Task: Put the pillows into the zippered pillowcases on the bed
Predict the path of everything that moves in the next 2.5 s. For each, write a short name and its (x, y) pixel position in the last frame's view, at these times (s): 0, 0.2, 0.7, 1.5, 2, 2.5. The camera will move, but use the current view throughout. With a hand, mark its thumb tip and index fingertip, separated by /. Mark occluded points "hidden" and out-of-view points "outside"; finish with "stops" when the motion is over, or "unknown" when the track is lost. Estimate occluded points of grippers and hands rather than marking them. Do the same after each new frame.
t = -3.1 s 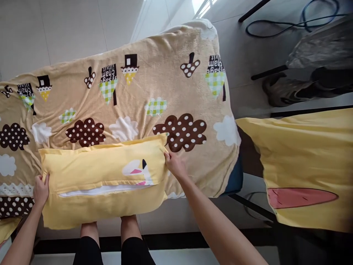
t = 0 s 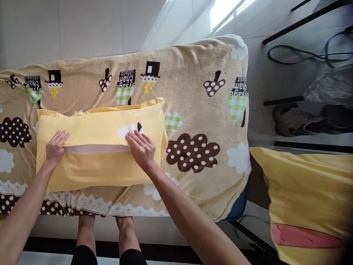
left hand: (61, 145)/(70, 134) (61, 163)/(73, 149) (65, 139)/(65, 137) (79, 137)/(75, 127) (52, 149)/(47, 140) (88, 171)/(86, 159)
right hand: (131, 140)/(124, 137) (130, 153)/(122, 148) (80, 139)/(81, 128) (113, 132)/(115, 121) (150, 145)/(150, 135) (89, 175)/(82, 163)

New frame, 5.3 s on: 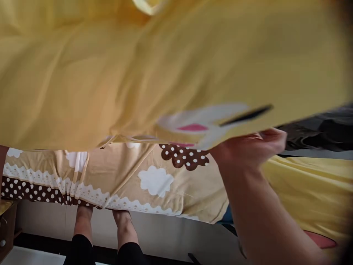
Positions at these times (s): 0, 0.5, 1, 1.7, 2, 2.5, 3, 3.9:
pillow in yellow carrot-and-rabbit pillowcase: hidden (114, 154) (113, 154) (113, 151) (113, 152) (109, 156) (117, 170) (117, 164)

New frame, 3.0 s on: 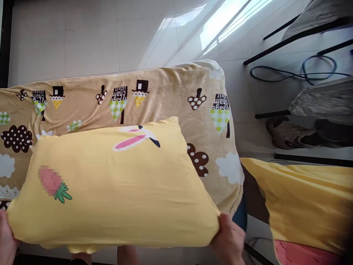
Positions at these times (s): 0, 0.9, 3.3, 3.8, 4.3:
left hand: (8, 206)/(18, 199) (56, 153)/(51, 149) unknown

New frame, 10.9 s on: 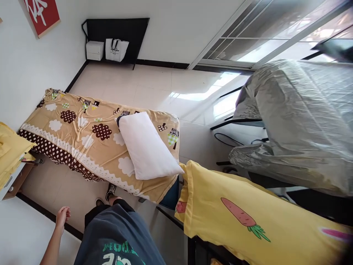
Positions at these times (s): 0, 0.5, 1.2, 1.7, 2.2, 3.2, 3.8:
empty yellow carrot-print pillowcase: hidden (168, 118) (103, 109) (89, 108) (85, 104) (74, 90) (83, 99)
left hand: (70, 204)/(69, 207) (76, 152)/(77, 154) (75, 114)/(77, 111) (56, 106)/(59, 108) (84, 108)/(87, 98) (30, 72)/(32, 85) (55, 87)/(57, 90)

